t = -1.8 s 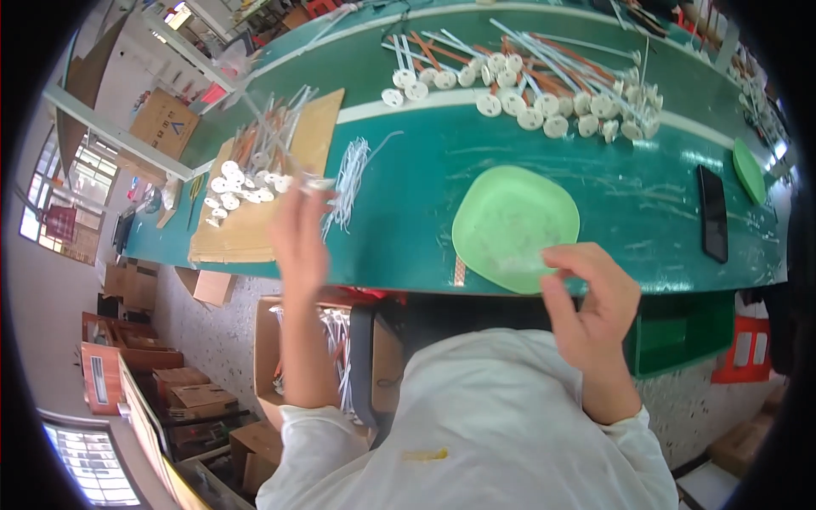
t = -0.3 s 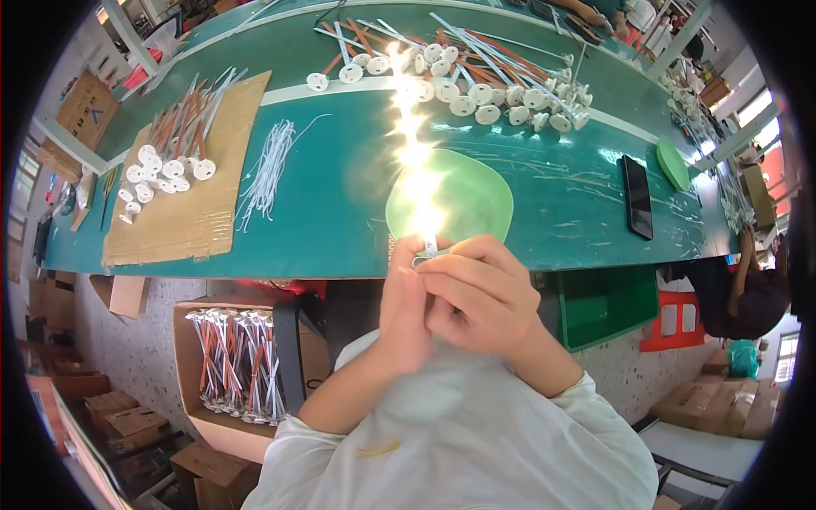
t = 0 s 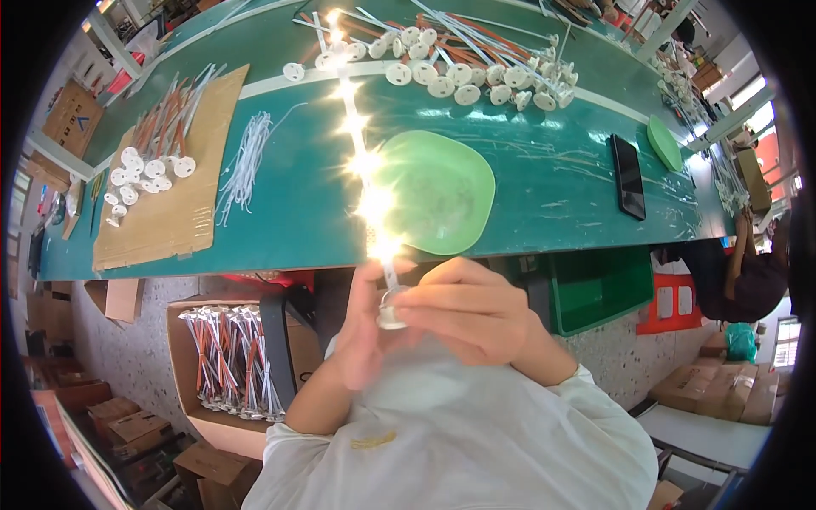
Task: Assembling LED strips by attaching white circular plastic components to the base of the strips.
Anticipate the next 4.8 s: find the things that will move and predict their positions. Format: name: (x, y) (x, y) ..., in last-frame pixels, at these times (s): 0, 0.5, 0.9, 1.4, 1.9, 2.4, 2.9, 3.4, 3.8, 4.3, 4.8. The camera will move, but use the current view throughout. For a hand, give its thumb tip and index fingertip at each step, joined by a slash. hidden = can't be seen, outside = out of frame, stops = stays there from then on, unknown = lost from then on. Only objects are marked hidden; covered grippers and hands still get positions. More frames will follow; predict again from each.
LED strip with white round base: (366, 178) (253, 165) (260, 151) (269, 218) (282, 225) (299, 212) (309, 220) (325, 225) (301, 229) (202, 139) (176, 144)
left hand: (365, 306)/(406, 260) (311, 252)/(346, 206) (297, 223)/(330, 188) (360, 249)/(345, 200) (382, 260)/(365, 206) (305, 289)/(337, 199) (350, 283)/(355, 201) (398, 284)/(390, 214) (413, 289)/(403, 233) (315, 203)/(312, 169) (196, 167)/(169, 160)
right hand: (431, 311)/(411, 305) (446, 210)/(438, 191) (445, 200)/(438, 192) (465, 206)/(462, 202) (458, 187)/(456, 183) (400, 280)/(401, 267) (438, 267)/(438, 262) (443, 257)/(443, 255) (436, 269)/(431, 266) (452, 245)/(455, 235) (532, 167)/(536, 160)

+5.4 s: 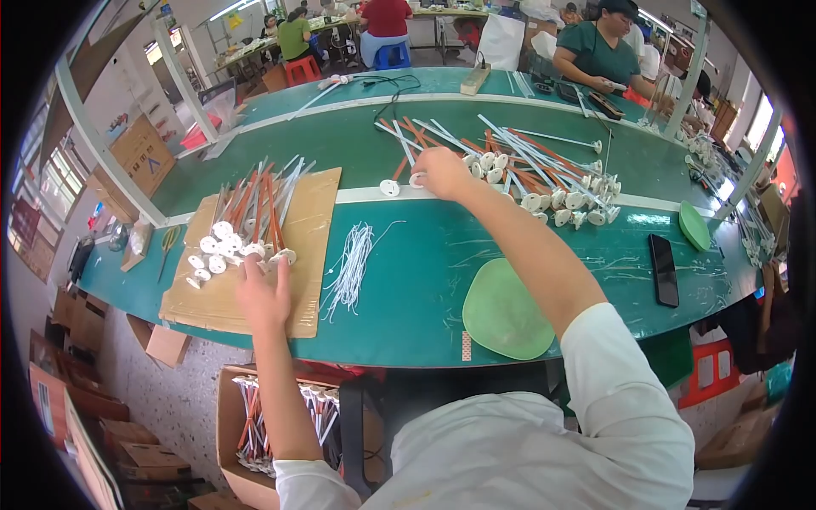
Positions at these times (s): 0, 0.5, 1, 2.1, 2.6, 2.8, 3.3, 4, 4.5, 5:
LED strip with white round base: (407, 150) (494, 225) (491, 285) (379, 264) (379, 264) (375, 261) (375, 262) (366, 287) (394, 312) (414, 347)
left hand: (287, 259)/(263, 257) (347, 310)/(351, 310) (503, 374)/(517, 345) (448, 327)/(444, 295) (447, 322)/(444, 294) (447, 322)/(444, 295) (448, 321)/(445, 294) (450, 330)/(443, 296) (456, 357)/(457, 312) (493, 375)/(480, 339)
right hand: (421, 181)/(419, 172) (520, 257)/(512, 241) (531, 366)/(528, 363) (517, 337)/(512, 326) (530, 301)/(521, 296) (530, 300)/(524, 294) (525, 299)/(524, 293) (528, 310)/(524, 306) (500, 376)/(503, 373) (515, 360)/(518, 358)

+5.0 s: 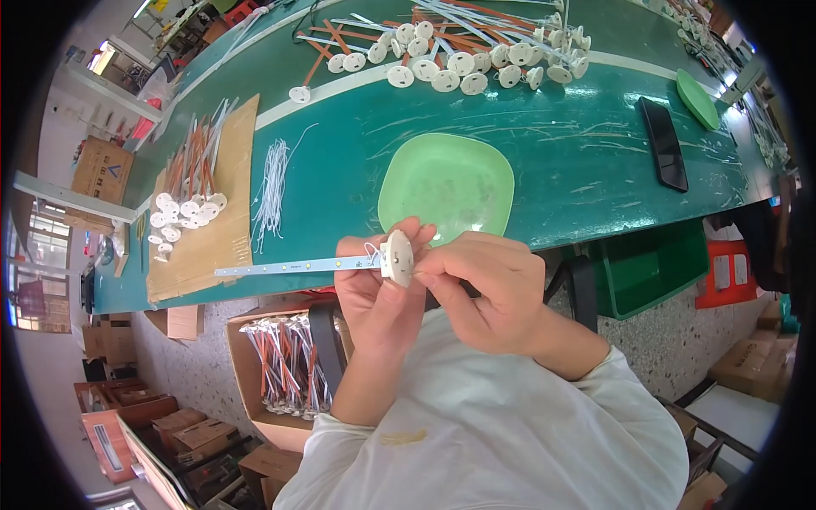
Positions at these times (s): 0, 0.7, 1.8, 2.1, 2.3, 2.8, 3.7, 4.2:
LED strip with white round base: (319, 265) (296, 220) (221, 139) stops
LED strip with white round base: hidden hidden hidden (528, 41) (534, 46) (609, 130) (439, 144) (370, 158)
left hand: (397, 293)/(377, 245) (391, 287)/(380, 239) (310, 231)/(303, 219) (321, 237)/(310, 227) (325, 237)/(317, 228) (327, 239)/(320, 233) (451, 290)/(484, 251) (409, 293)/(437, 260)
right hand: (432, 268)/(430, 267) (426, 283)/(417, 283) (571, 79)/(565, 78) (573, 65)/(570, 53) (577, 73)/(577, 63) (632, 215)/(627, 208) (487, 282)/(492, 272) (452, 297)/(444, 273)

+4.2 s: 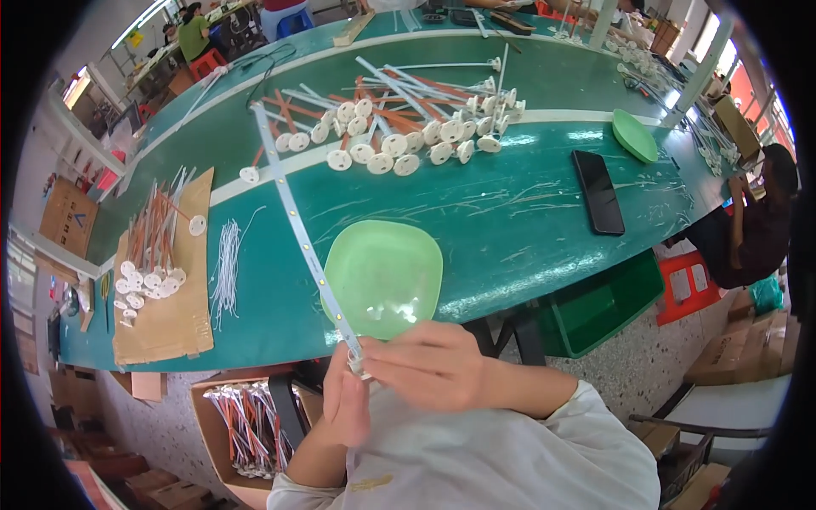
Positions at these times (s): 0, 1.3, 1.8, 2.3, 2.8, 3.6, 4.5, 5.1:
LED strip with white round base: (310, 255) (206, 271) (222, 239) (253, 245) (240, 299) (282, 345) (290, 331) (142, 223)
left hand: (352, 374)/(377, 341) (280, 318)/(293, 284) (284, 293)/(309, 250) (290, 295)/(324, 254) (259, 390)/(312, 325) (321, 404)/(327, 329) (360, 400)/(357, 321) (145, 243)/(139, 230)
right hand: (391, 374)/(379, 357) (384, 281)/(388, 278) (364, 274)/(362, 276) (381, 305)/(380, 300) (361, 362)/(355, 345) (378, 372)/(380, 370) (383, 370)/(387, 364) (479, 259)/(481, 256)

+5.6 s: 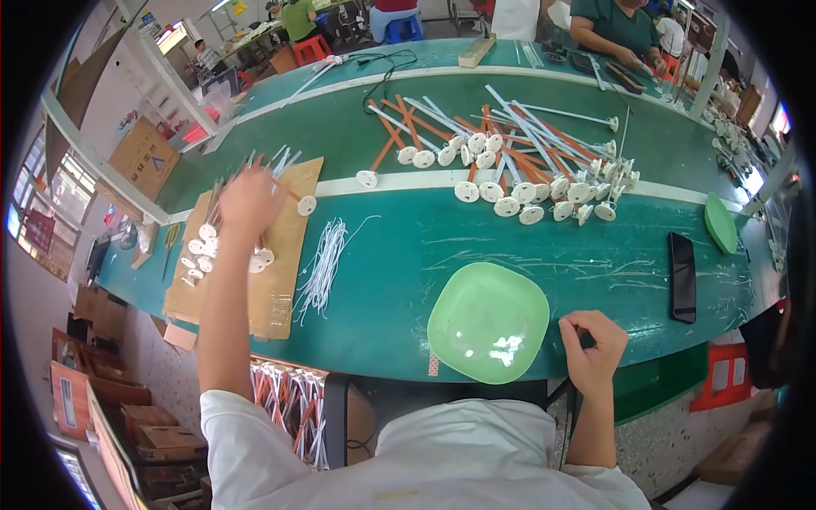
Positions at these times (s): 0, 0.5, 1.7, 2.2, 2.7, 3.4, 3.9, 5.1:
LED strip with white round base: (383, 154) (382, 149) (428, 328) (355, 293) (374, 281) (416, 305) (432, 318) (475, 321)
left hand: (291, 185)/(272, 183) (374, 180)/(369, 176) (437, 415)/(462, 391) (423, 352)/(430, 329) (421, 360)/(436, 341) (468, 368)/(473, 337) (483, 386)/(470, 356) (475, 405)/(465, 388)
right hand: (571, 321)/(574, 322) (562, 327)/(566, 329) (471, 407)/(470, 403) (493, 314)/(489, 300) (490, 320)/(490, 311) (512, 341)/(508, 324) (492, 381)/(490, 372) (489, 408)/(489, 402)

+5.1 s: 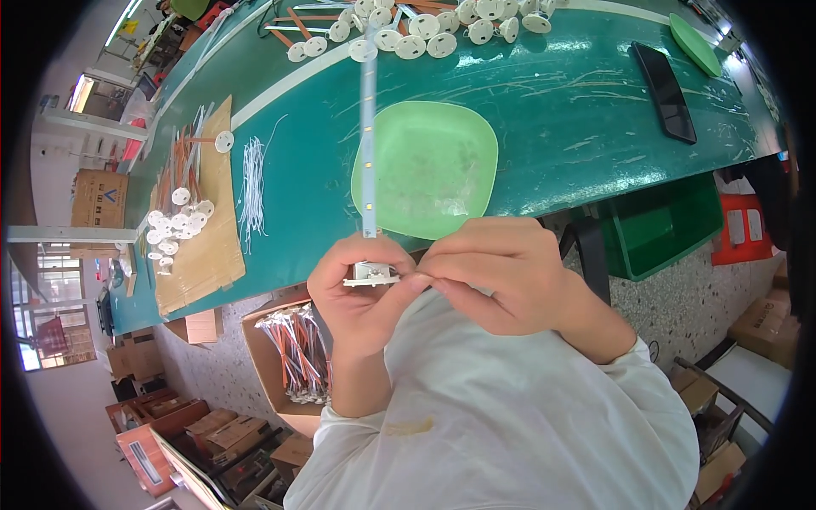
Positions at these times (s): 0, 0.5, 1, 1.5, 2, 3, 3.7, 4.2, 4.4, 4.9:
LED strip with white round base: (369, 166) (358, 165) (384, 170) (347, 209) (345, 250) (293, 242) (513, 186) (507, 208) (498, 203) (467, 191)
left hand: (426, 277)/(399, 255) (421, 274)/(402, 262) (426, 277)/(420, 259) (409, 270)/(403, 177) (426, 282)/(408, 202) (439, 290)/(405, 213) (419, 355)/(415, 344) (400, 357)/(399, 347) (401, 348)/(401, 341) (388, 340)/(383, 341)
right hand: (444, 275)/(433, 266) (444, 274)/(440, 261) (450, 268)/(449, 261) (464, 254)/(465, 248) (462, 256)/(467, 253) (459, 276)/(456, 264) (502, 200)/(497, 210) (595, 140)/(579, 147) (660, 125)/(643, 111) (550, 157)/(538, 154)

